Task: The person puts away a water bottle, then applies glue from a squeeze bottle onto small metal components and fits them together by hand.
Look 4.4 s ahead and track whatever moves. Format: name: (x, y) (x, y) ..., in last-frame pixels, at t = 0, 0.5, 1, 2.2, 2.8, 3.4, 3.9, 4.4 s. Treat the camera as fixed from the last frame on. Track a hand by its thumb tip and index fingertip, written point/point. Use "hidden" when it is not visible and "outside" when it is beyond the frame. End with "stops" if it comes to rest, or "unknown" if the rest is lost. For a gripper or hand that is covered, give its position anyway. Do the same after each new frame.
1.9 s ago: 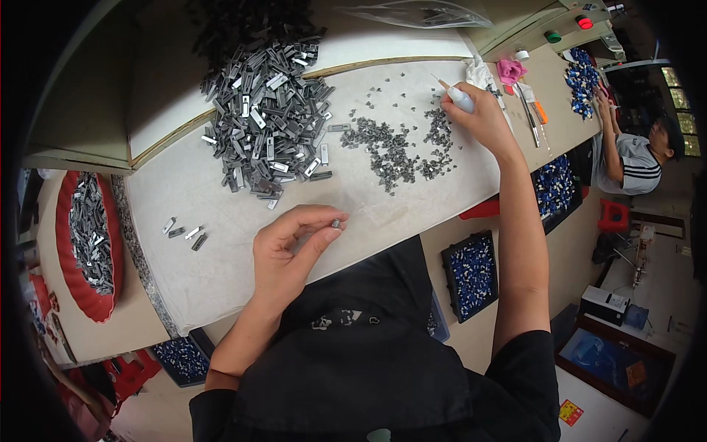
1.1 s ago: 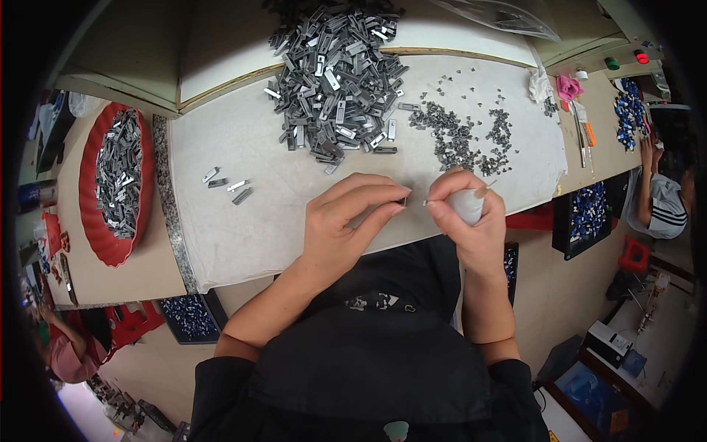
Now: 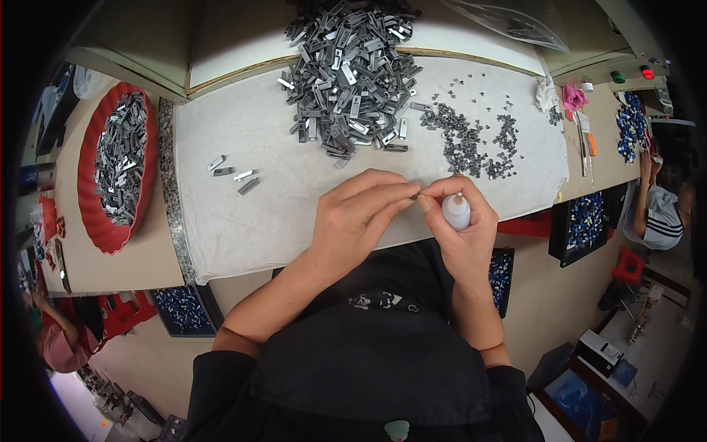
translucent glue squeeze bottle: (456, 210) (460, 208) (453, 207) (457, 213) (450, 204) (461, 213) (492, 234) (523, 247)
rectangular metal shell: (413, 197) (412, 200) (410, 203) (414, 198) hidden hidden (235, 160) (235, 160)
rectangular metal shell: (395, 148) (395, 148) (395, 148) (395, 148) (395, 148) (395, 148) (406, 148) (417, 190)
right hand: (421, 199)/(428, 195) (424, 203)/(425, 199) (416, 203)/(419, 201) (423, 202)/(427, 201) (415, 202)/(418, 201) (427, 212)/(428, 200) (480, 244)/(496, 215) (512, 265)/(534, 237)

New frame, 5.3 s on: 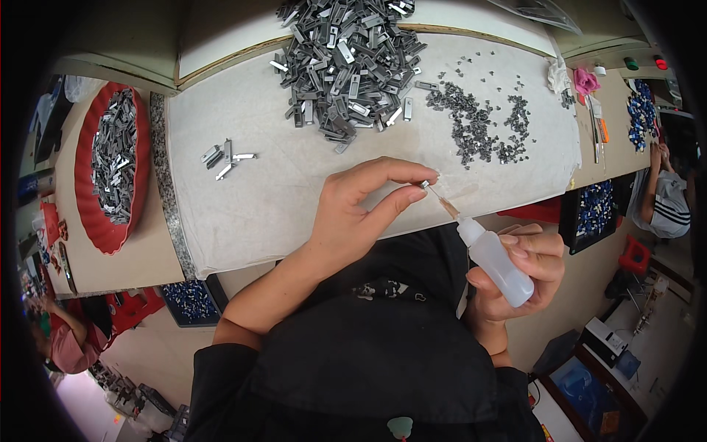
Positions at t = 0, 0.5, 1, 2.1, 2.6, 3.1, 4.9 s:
translucent glue squeeze bottle: (494, 261) (491, 259) (490, 257) (533, 145) (515, 147) (516, 153) (463, 195)
rectangular metal shell: hidden hidden (423, 185) (407, 175) hidden hidden (420, 185)
right hand: (449, 274)/(512, 253) (446, 271)/(509, 249) (447, 271)/(509, 248) (512, 138)/(517, 135) (504, 144)/(506, 137) (506, 155)/(510, 144) (435, 199)/(438, 182)

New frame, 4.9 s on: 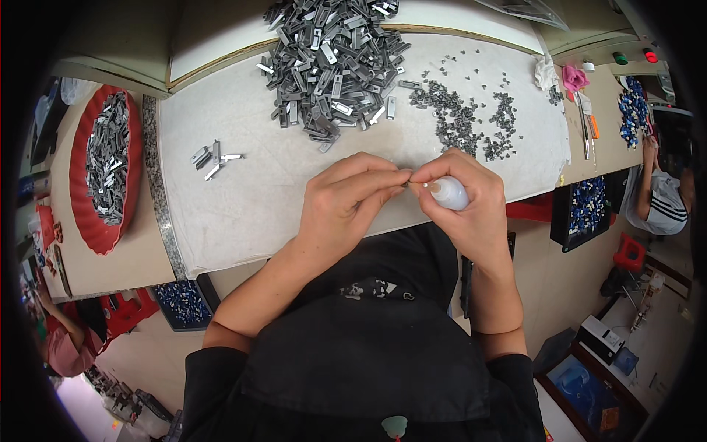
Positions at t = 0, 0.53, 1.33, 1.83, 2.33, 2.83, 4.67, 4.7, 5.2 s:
translucent glue squeeze bottle: (447, 192) (460, 192) (449, 189) (460, 198) (487, 217) (499, 217) (471, 253) (472, 253) (536, 198)
rectangular metal shell: (403, 182) (405, 180) (399, 185) (343, 176) (287, 169) (239, 165) stops
rectangular metal shell: (391, 107) (391, 107) (391, 107) (391, 107) (401, 135) (412, 169) (404, 184) (404, 183) (387, 170)
left hand: (394, 189)/(405, 173) (387, 183)/(398, 169) (390, 187)/(397, 175) (251, 171)/(255, 158) (394, 107)/(393, 104) (400, 178)/(411, 155) (395, 195)/(405, 176) (395, 195)/(405, 176) (383, 182)/(388, 162)
right hand: (420, 196)/(422, 179) (418, 185)/(418, 177) (406, 183)/(408, 182) (421, 193)/(425, 181) (450, 208)/(456, 196) (491, 225)/(503, 188) (432, 266)/(488, 241) (432, 266)/(489, 241) (510, 201)/(540, 189)

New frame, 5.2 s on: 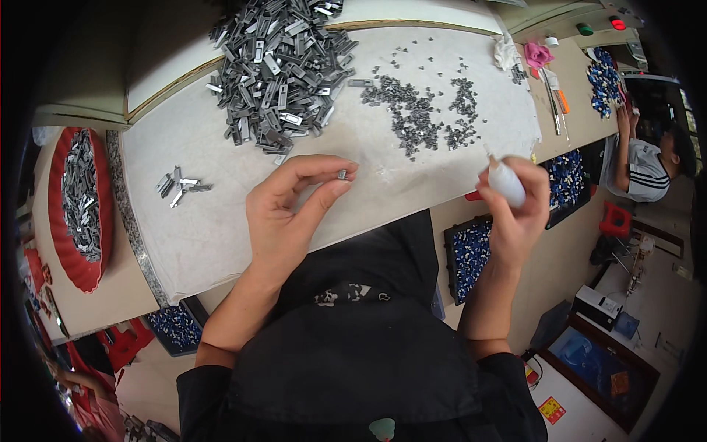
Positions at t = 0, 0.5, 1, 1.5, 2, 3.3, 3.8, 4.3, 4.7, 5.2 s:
translucent glue squeeze bottle: (506, 182) (471, 117) (462, 102) (465, 108) (464, 102) (450, 150) (410, 178) (398, 178) (415, 175) (421, 186)
rectangular metal shell: (342, 175) (342, 173) (349, 178) (350, 179) (350, 179) (352, 176) (362, 179) stops
tiny metal insert: hidden hidden hidden hidden hidden (407, 157) (367, 177) stops
left hand: (341, 187)/(343, 166) (341, 186)/(341, 163) (346, 192)/(350, 170) (347, 192)/(350, 170) (347, 192)/(351, 170) (351, 189)/(352, 169) (354, 190)/(360, 169) (352, 188)/(356, 170) (352, 187)/(357, 172) (344, 186)/(350, 171)
right hand: (478, 189)/(509, 172) (452, 113)/(459, 106) (449, 105)/(453, 101) (448, 109)/(455, 103) (448, 102)/(451, 98) (416, 155)/(416, 145) (387, 189)/(385, 169) (393, 183)/(385, 167) (380, 186)/(381, 171) (374, 186)/(376, 178)

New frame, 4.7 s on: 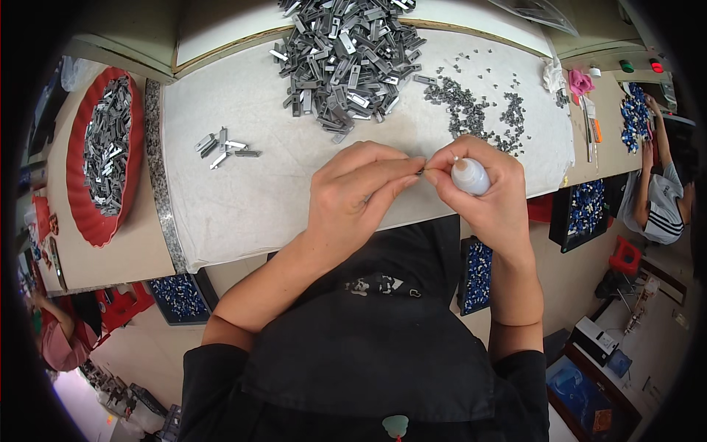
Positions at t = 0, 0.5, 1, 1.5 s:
right hand: (434, 181)/(438, 167) (431, 179)/(434, 172) (422, 179)/(423, 172) (423, 180)/(420, 176)

